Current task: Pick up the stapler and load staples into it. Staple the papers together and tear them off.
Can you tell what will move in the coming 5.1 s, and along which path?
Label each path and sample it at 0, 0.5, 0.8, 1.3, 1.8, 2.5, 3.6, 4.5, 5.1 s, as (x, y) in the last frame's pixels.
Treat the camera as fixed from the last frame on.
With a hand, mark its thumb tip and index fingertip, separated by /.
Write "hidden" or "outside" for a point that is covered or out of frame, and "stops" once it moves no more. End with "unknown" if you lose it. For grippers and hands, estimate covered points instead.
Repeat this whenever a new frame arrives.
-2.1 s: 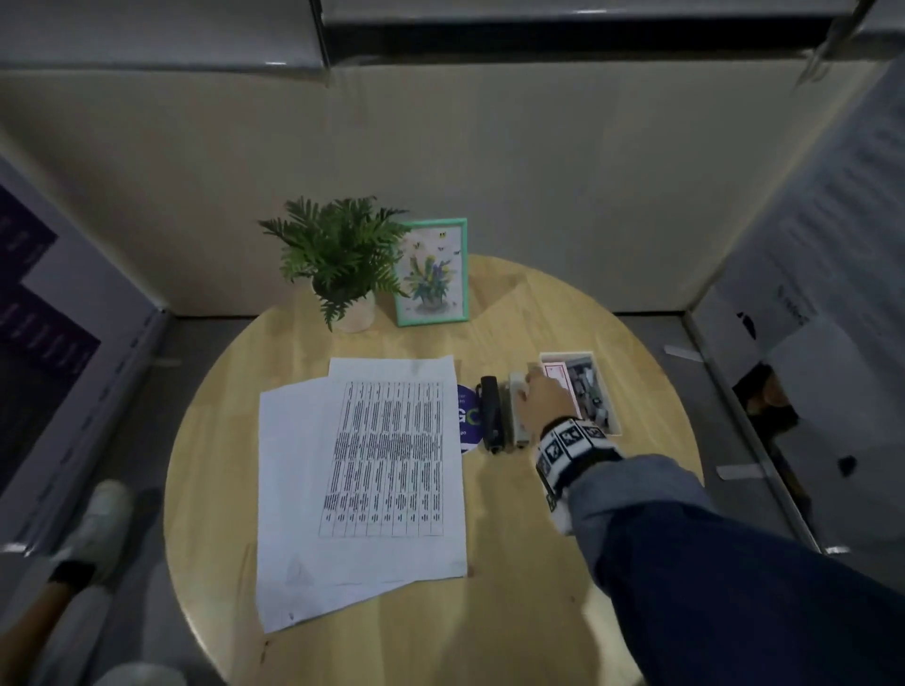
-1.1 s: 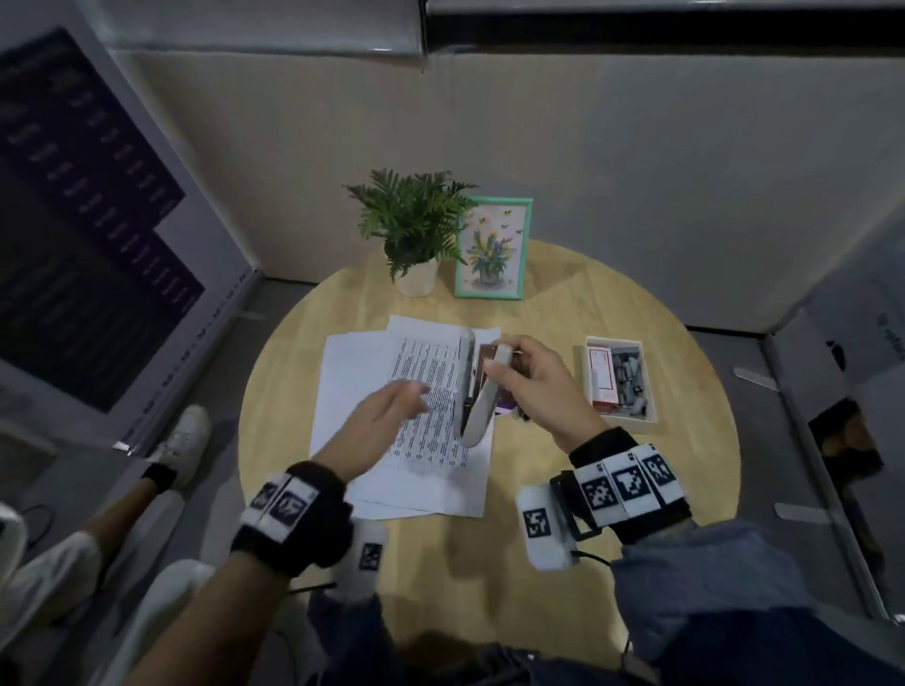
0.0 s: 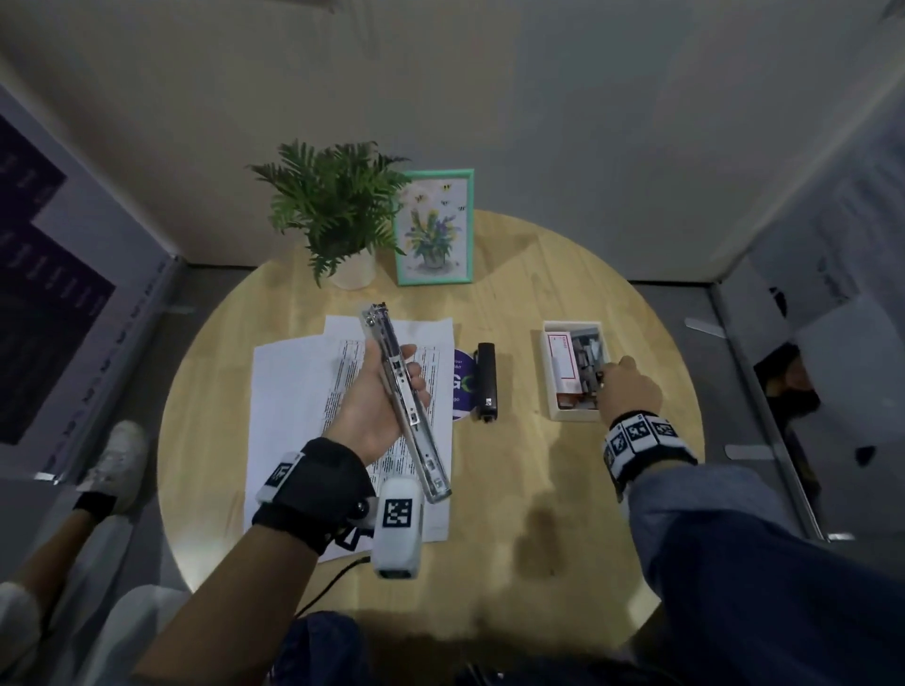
light grey stapler: (406, 402) (431, 423) (407, 430) (392, 467) (405, 480) (421, 488) (457, 426) (460, 435) (487, 451)
small strip of staples: hidden (540, 347) (440, 386) (430, 405) (414, 384) (429, 381) hidden hidden hidden
left hand: (370, 334)/(415, 352) (431, 348)/(447, 377) (438, 381)/(421, 386) (411, 404)/(420, 404) (422, 438)/(430, 417) (413, 410)/(447, 435) (437, 418)/(464, 423) (350, 410)/(320, 396) (341, 389)/(329, 368)
right hand: (613, 385)/(609, 378) (543, 349)/(538, 348) (450, 393)/(444, 390) (433, 400)/(431, 394) (418, 394)/(416, 388) (431, 375)/(442, 370) (514, 333)/(443, 373) (438, 386)/(438, 397) (469, 440)/(472, 436)

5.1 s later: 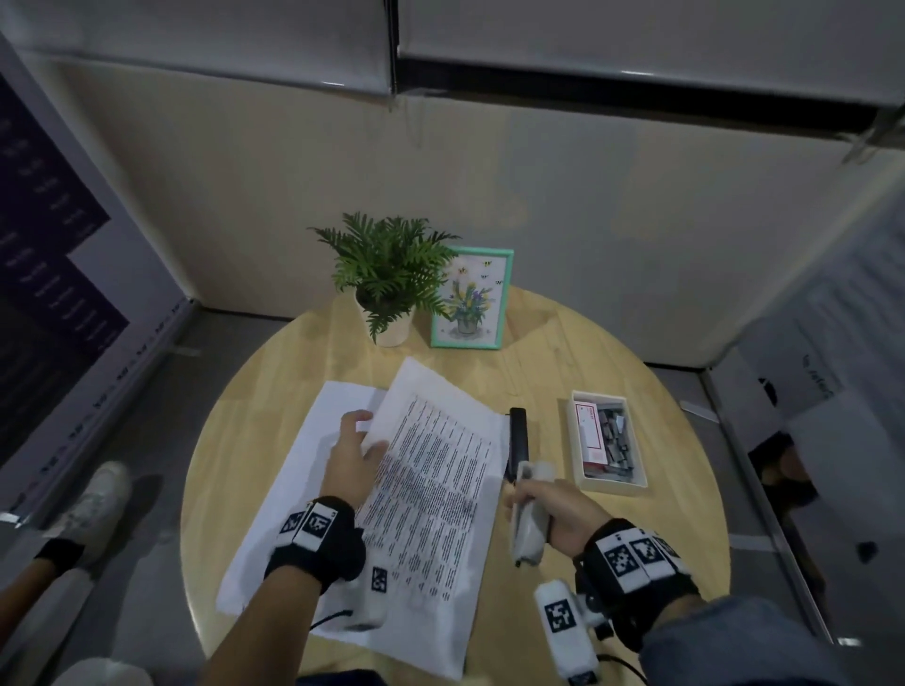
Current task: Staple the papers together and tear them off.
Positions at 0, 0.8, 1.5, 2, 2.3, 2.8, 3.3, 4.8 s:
light grey stapler: (530, 513) (540, 398) (552, 418) (511, 441) (509, 441) (508, 441) (549, 445) hidden
printed paper sheets: (424, 502) (459, 468) (442, 523) (435, 536) (443, 539) (443, 516) (445, 438) (477, 507)
left hand: (385, 441)/(374, 419) (449, 374)/(448, 378) (467, 396)/(462, 399) (480, 424)/(461, 423) (486, 426)/(469, 426) (480, 427)/(466, 429) (441, 372)/(444, 377) (478, 359)/(491, 376)
right hand: (511, 501)/(515, 497) (492, 381)/(509, 356) (570, 362)/(534, 426) (517, 370)/(480, 422) (509, 375)/(490, 430) (514, 382)/(495, 426) (540, 400)/(546, 428) (493, 374)/(497, 370)

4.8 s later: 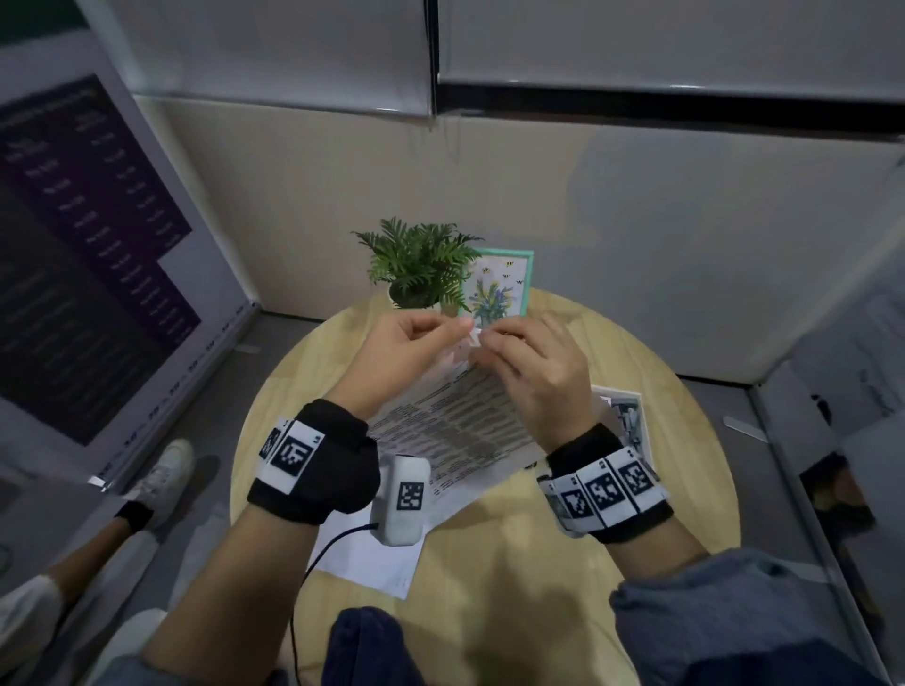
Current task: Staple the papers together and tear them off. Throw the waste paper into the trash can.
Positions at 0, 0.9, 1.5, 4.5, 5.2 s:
black stapler: (528, 440) (528, 440) (528, 440) (528, 440) (519, 412)
printed paper sheets: (452, 431) (452, 418) (472, 395) hidden hidden
left hand: (467, 322)/(481, 340) (475, 306)/(494, 302) (494, 265)/(516, 249) unknown
right hand: (483, 339)/(488, 337) (500, 311)/(512, 294) (557, 260)/(542, 238) unknown

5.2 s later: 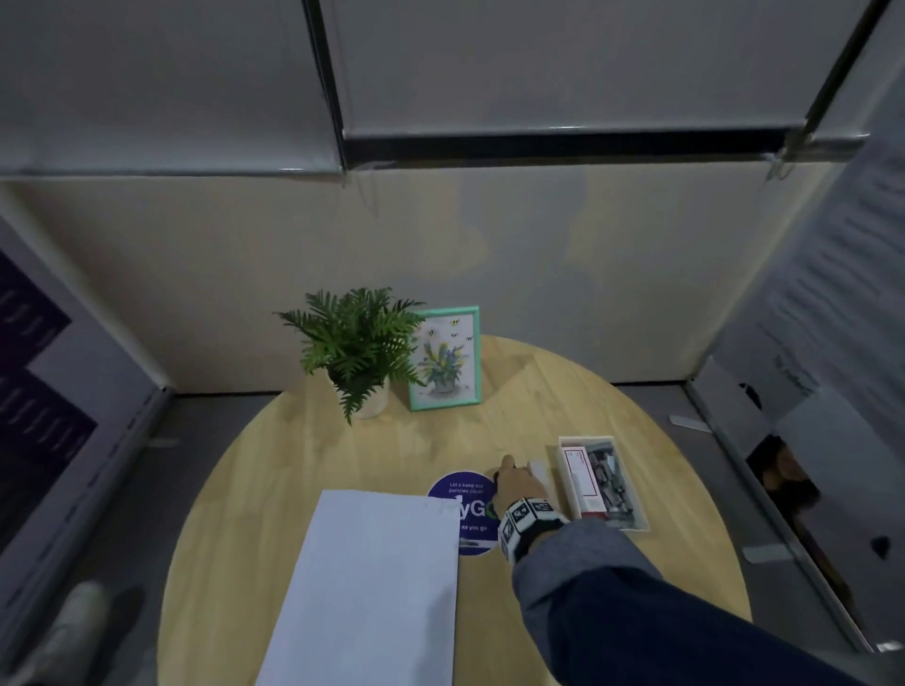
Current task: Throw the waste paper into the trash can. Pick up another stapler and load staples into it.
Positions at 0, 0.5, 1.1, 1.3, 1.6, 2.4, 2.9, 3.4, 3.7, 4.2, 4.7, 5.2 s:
black stapler: (498, 485) (477, 483) (451, 521) (443, 531) (459, 539) (447, 572) (465, 571) (463, 586) (471, 578) (465, 584) (469, 598) (468, 611)
small strip of staples: hidden hidden hidden hidden hidden hidden hidden (509, 457) (474, 464) (476, 476) (475, 484) (471, 491)
left hand: (321, 650)/(331, 640) (333, 646)/(331, 635) (408, 472)/(465, 487) (370, 445)/(417, 463) (397, 441)/(447, 458) (428, 473)/(447, 474) (447, 471)/(464, 482) (466, 506)/(470, 498) (482, 506)/(484, 495) (480, 510)/(485, 495) (481, 522)/(485, 503) (465, 516)/(491, 524)
right hand: (500, 493)/(507, 468) (468, 463)/(481, 440) (462, 523)/(493, 515) (470, 600)/(499, 601) (492, 622)/(515, 643) (613, 483)/(611, 482) (614, 477)/(616, 483) (516, 442)/(504, 440) (490, 458)/(472, 457) (487, 466)/(471, 468) (488, 475)/(471, 481) (478, 475)/(476, 466)

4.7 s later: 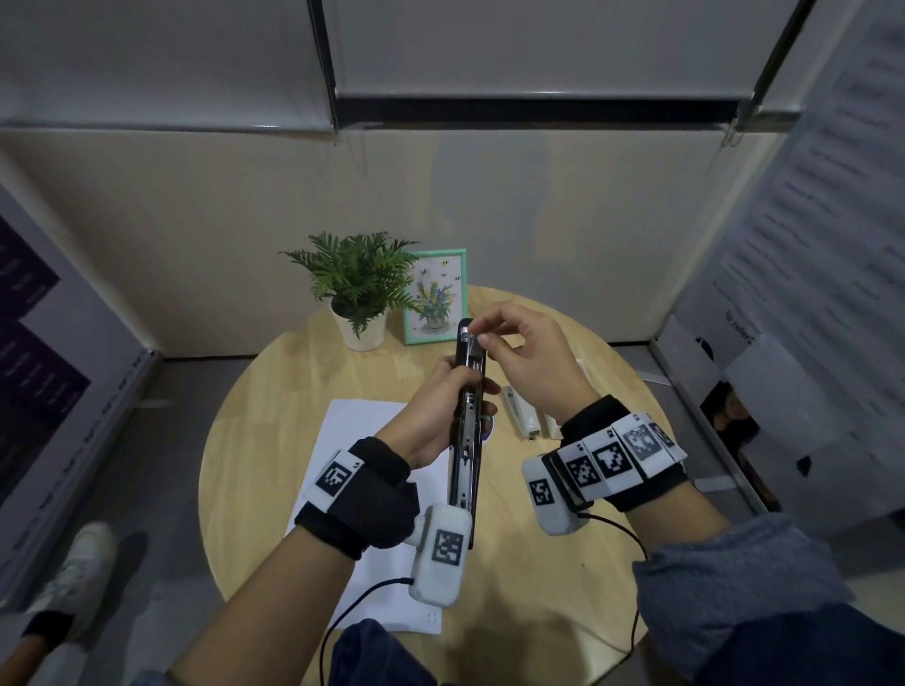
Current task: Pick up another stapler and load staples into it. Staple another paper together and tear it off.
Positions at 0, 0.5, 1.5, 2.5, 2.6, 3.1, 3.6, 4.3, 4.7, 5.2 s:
black stapler: (468, 427) (468, 441) (493, 420) (531, 462) (521, 463) (469, 433) (478, 444) (512, 398) (499, 413) (493, 418)
blank white paper sheets: (372, 530) (372, 530) (372, 530) (394, 525) (392, 527) (383, 498) (394, 467) (431, 490) (429, 495) (446, 503)
left hand: (477, 371)/(479, 362) (464, 367)/(484, 376) (477, 409)/(481, 420) (333, 520)/(315, 500) (329, 521)/(314, 496) (329, 459)/(344, 446) (426, 352)/(421, 375) (449, 355)/(416, 382) (460, 367)/(439, 368) (470, 376)/(455, 367)
right hand: (482, 334)/(470, 332) (474, 333)/(473, 324) (530, 340)/(469, 389) (524, 391)/(500, 448) (514, 390)/(490, 447) (450, 381)/(452, 410) (459, 367)/(459, 408) (516, 316)/(500, 374) (475, 336)/(490, 401) (466, 334)/(491, 393)

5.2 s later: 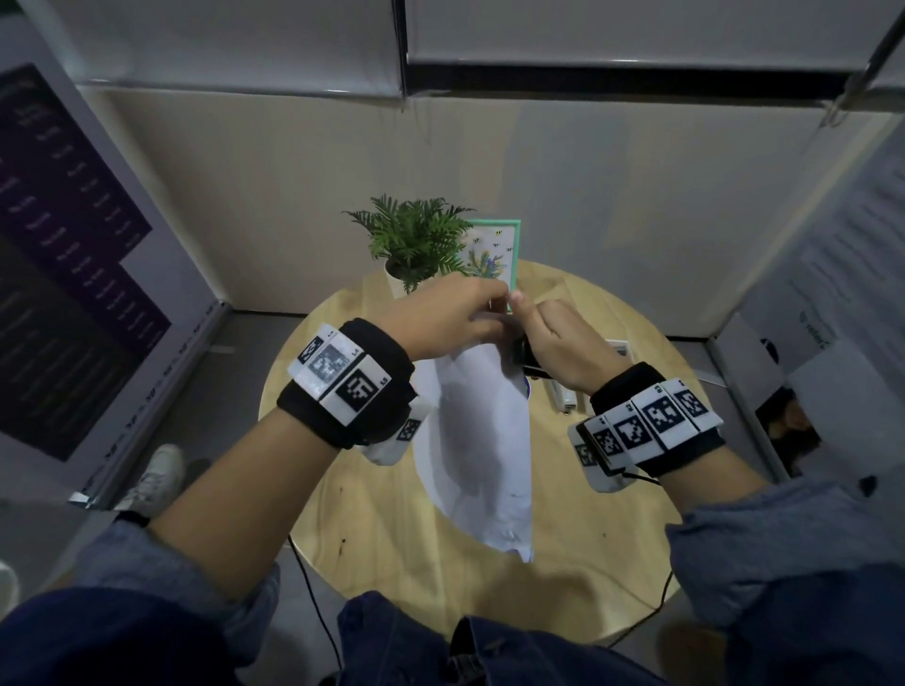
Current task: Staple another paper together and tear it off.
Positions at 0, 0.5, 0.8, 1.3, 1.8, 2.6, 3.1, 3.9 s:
black stapler: (529, 356) (520, 352) (554, 370) (538, 375) (537, 368) hidden hidden hidden
blank white paper sheets: (477, 438) (474, 436) (477, 411) (454, 342) (447, 334) (502, 339) (522, 329) (529, 338)
left hand: (512, 328)/(498, 319) (502, 330)/(497, 331) (486, 318)/(488, 319) (410, 287)/(415, 283) (414, 299)/(422, 294) (459, 244)/(496, 258) (507, 254)/(516, 208) (532, 215)/(542, 162)
right hand: (511, 288)/(529, 345) (516, 295)/(521, 358) (523, 286)/(508, 328) (535, 364)/(544, 366) (542, 277)/(533, 291) (523, 270)/(518, 283) (584, 262)/(550, 258) (554, 220)/(571, 213)

